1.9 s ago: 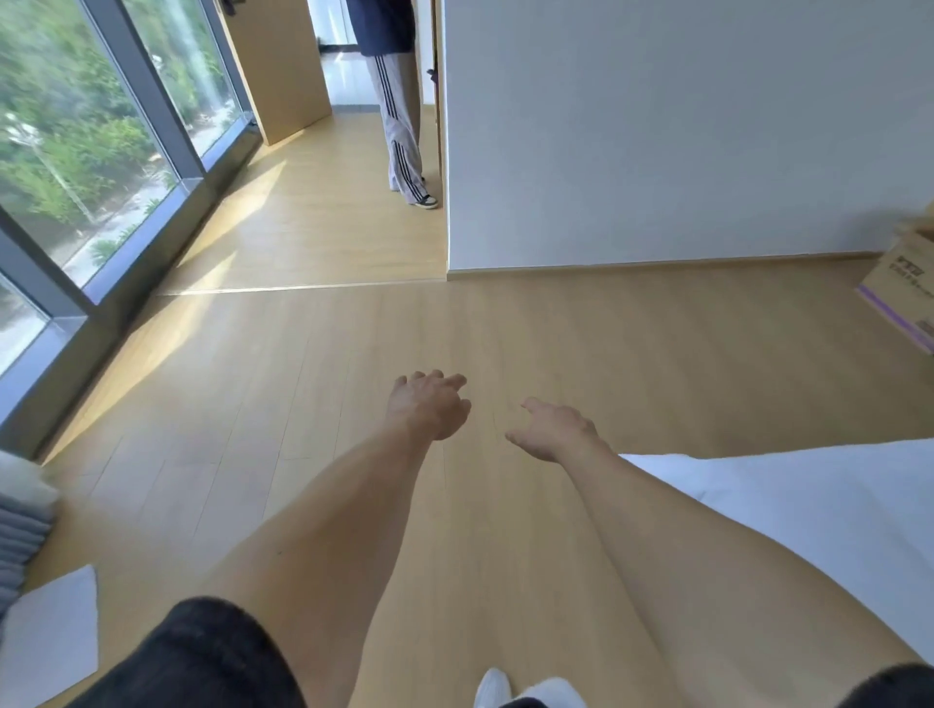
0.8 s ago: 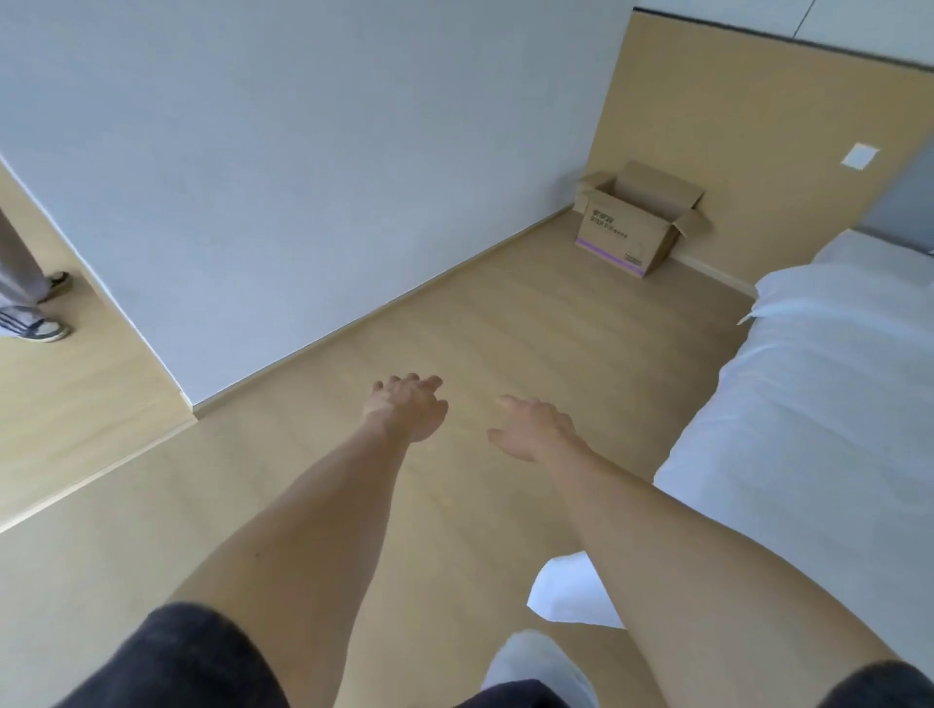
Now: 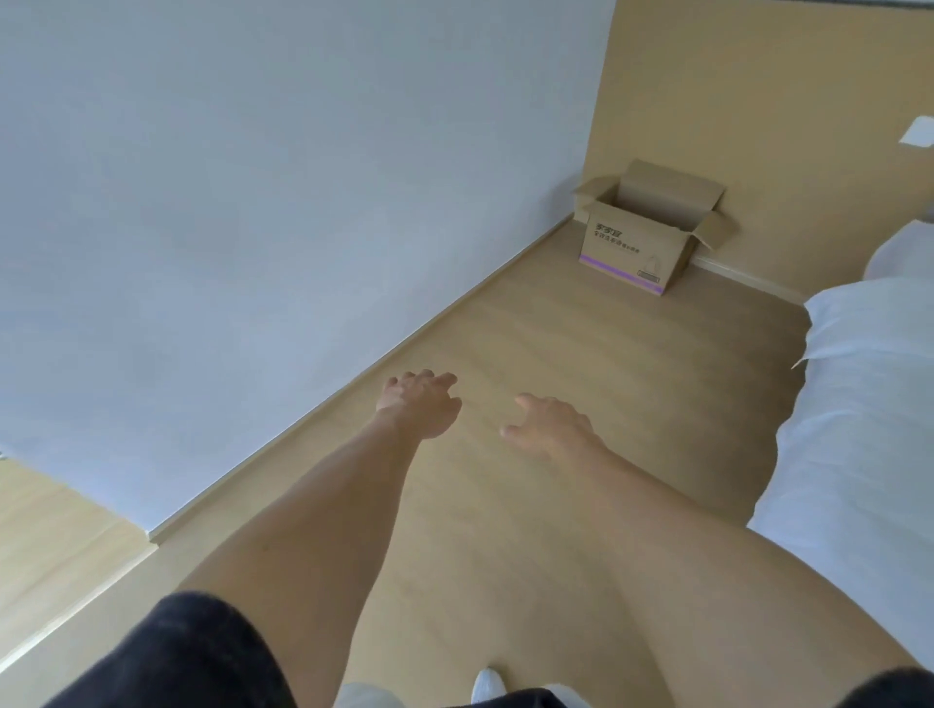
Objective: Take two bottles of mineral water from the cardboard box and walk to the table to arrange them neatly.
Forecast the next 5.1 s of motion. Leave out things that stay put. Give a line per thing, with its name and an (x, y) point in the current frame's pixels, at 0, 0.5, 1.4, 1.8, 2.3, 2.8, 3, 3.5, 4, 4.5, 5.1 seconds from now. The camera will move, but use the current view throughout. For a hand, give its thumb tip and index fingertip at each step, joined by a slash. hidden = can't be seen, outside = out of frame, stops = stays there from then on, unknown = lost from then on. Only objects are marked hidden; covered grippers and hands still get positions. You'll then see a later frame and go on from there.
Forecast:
left hand: (454, 394)/(452, 375) (539, 303)/(540, 294) (555, 196)/(557, 196) (584, 157)/(583, 159) (619, 141)/(619, 144) (637, 122)/(638, 128) (645, 124)/(645, 129) (671, 130)/(671, 134) (657, 173)/(655, 177) (645, 204)/(645, 207) (632, 222)/(630, 226)
right hand: (505, 427)/(518, 401) (574, 332)/(592, 320) (583, 211)/(599, 207) (605, 174)/(618, 173) (635, 157)/(647, 159) (652, 131)/(661, 135) (660, 130)/(668, 136) (676, 143)/(686, 150) (671, 180)/(679, 188) (669, 217)/(676, 223) (664, 237)/(670, 242)

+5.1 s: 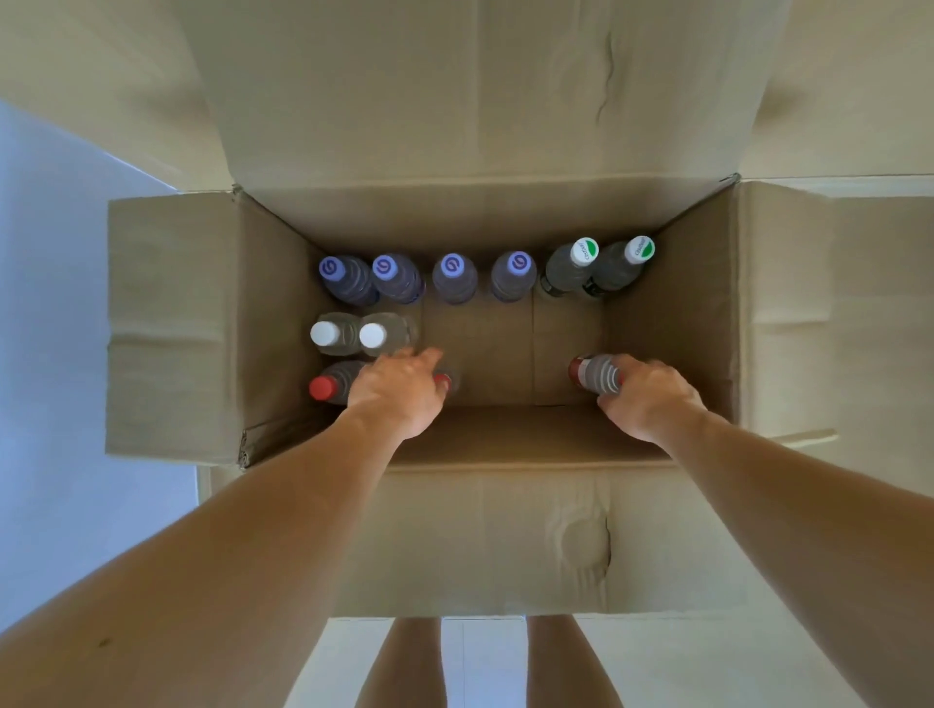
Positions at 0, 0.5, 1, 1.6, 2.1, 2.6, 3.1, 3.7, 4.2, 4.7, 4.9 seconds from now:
red-capped water bottle with red label: hidden hidden (408, 382) (397, 381) (390, 345) hidden hidden hidden hidden hidden hidden
red-capped water bottle with red label: (598, 374) (591, 372) (591, 372) (579, 363) (573, 327) hidden hidden hidden hidden hidden hidden
left hand: (446, 373)/(438, 347) (406, 402)/(419, 372) (400, 398)/(411, 367) (383, 401)/(392, 360) (356, 352)/(362, 306) unknown
right hand: (601, 393)/(614, 362) (608, 392)/(608, 361) (605, 394)/(601, 358) (598, 377)/(591, 337) (604, 350)/(608, 287) unknown

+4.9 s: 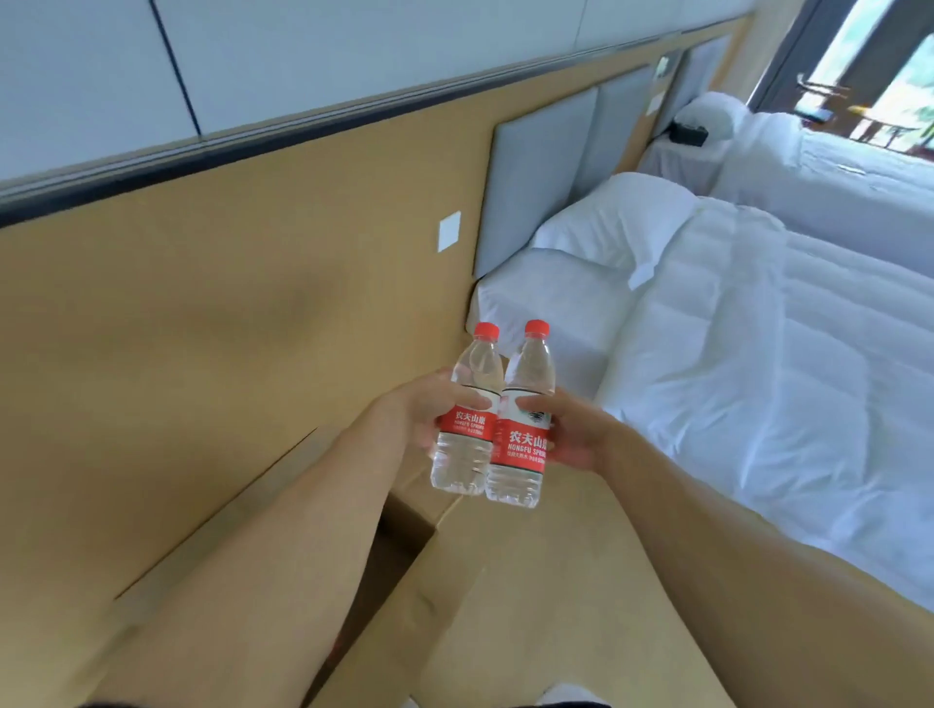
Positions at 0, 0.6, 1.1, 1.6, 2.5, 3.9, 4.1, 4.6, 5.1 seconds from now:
red-capped water bottle with red label: (468, 413) (879, 520) outside outside outside outside outside outside outside
red-capped water bottle with red label: (522, 418) outside outside outside outside outside outside outside outside
left hand: (489, 411)/(494, 393) (927, 521)/(910, 515) outside outside outside outside outside outside outside
right hand: (510, 414)/(505, 402) outside/(922, 521) outside outside outside outside outside outside outside

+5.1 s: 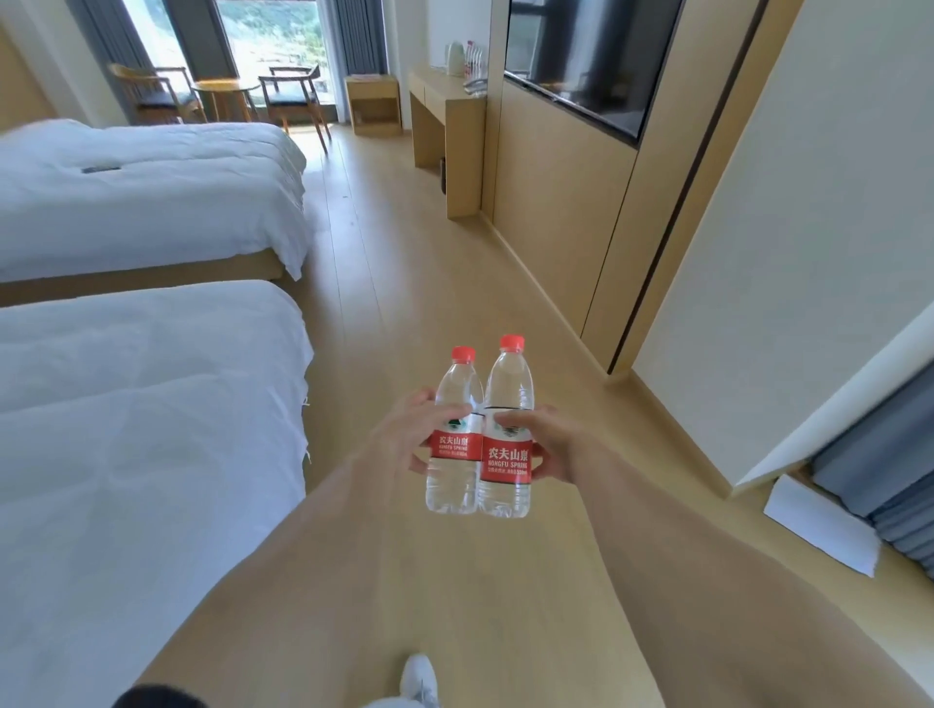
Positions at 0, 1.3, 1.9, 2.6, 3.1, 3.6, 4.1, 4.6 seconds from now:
red-capped water bottle with red label: (455, 434) (395, 213) (394, 165) (371, 128) (360, 116) (360, 101) (353, 90) (350, 83)
red-capped water bottle with red label: (506, 431) (422, 216) (414, 170) (390, 127) (376, 117) (374, 101) (366, 89) (362, 83)
left hand: (472, 412)/(459, 404) (404, 199)/(395, 202) (399, 155)/(392, 154) (376, 119)/(370, 120) (364, 106)/(358, 108) (363, 91)/(357, 95) (356, 81)/(353, 85) (353, 75)/(350, 78)
right hand: (491, 425)/(496, 418) (416, 212)/(415, 213) (409, 164)/(410, 168) (384, 123)/(388, 127) (371, 113)/(373, 116) (370, 97)/(371, 101) (362, 85)/(365, 88) (357, 78)/(361, 83)

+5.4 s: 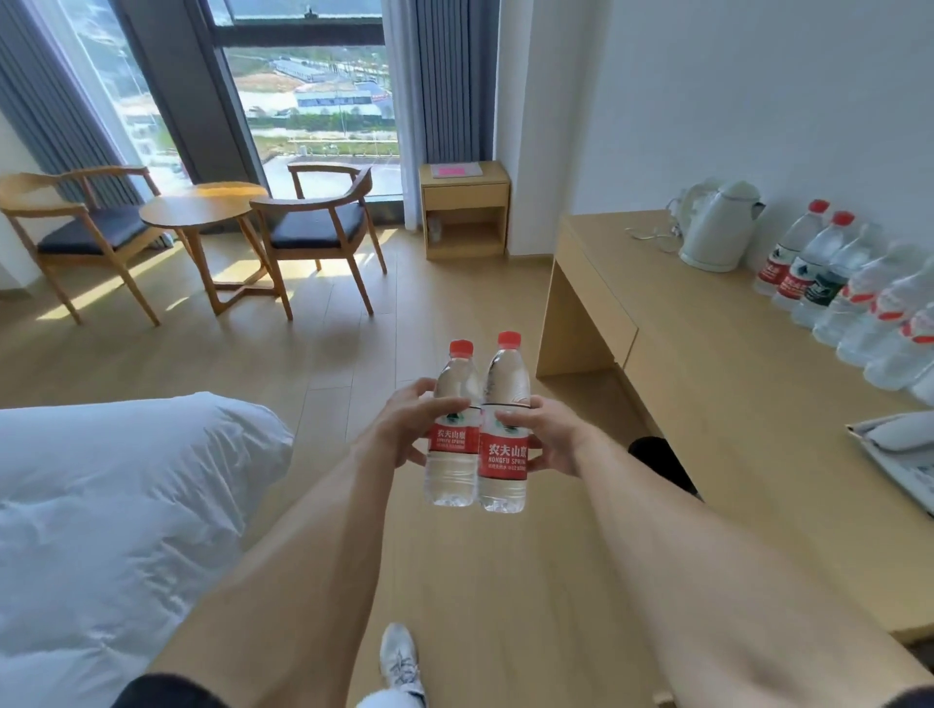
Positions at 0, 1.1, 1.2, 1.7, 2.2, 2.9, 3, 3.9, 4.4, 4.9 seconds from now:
red-capped water bottle with red label: (454, 428) (522, 263) (533, 256) (623, 234) (713, 238) (750, 248) (754, 247) (757, 245) stops
red-capped water bottle with red label: (505, 426) (563, 298) (572, 291) (654, 270) (745, 282) (782, 296) (787, 293) (787, 286) stops
left hand: (471, 405)/(456, 391) (533, 251)/(533, 247) (544, 244)/(544, 240) (635, 224)/(634, 219) (724, 231)/(731, 226) (742, 251)/(767, 238) (746, 251)/(770, 237) (761, 245)/(777, 231) stops
right hand: (492, 418)/(496, 411) (541, 264)/(553, 274) (552, 258)/(564, 267) (642, 236)/(654, 243) (727, 242)/(750, 247) (756, 258)/(787, 260) (760, 256)/(790, 258) (771, 249)/(802, 246) stops

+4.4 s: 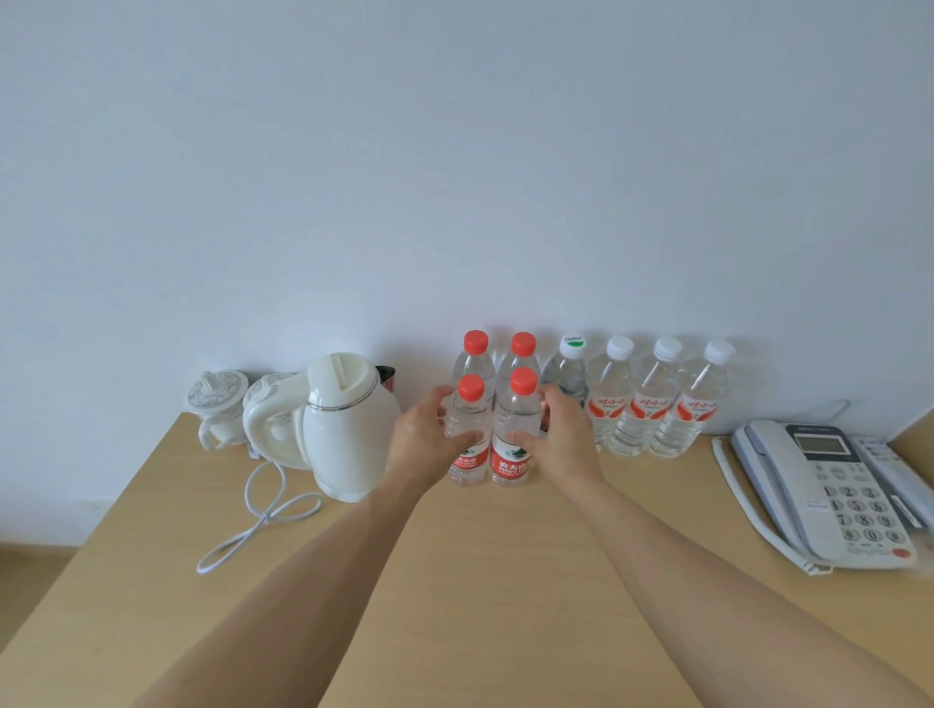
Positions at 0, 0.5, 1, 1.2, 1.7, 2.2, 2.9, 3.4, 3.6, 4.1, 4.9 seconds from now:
left hand: (480, 433)/(457, 390) (473, 428)/(452, 398) (474, 427)/(453, 395) (475, 426)/(452, 397) (474, 428)/(452, 397) (442, 416)/(445, 380) (589, 363)/(575, 340) outside outside unknown
right hand: (508, 436)/(528, 403) (500, 435)/(529, 402) (502, 431)/(528, 399) (503, 432)/(527, 402) (503, 432)/(528, 400) (525, 440)/(534, 402) (647, 421)/(666, 404) outside outside unknown

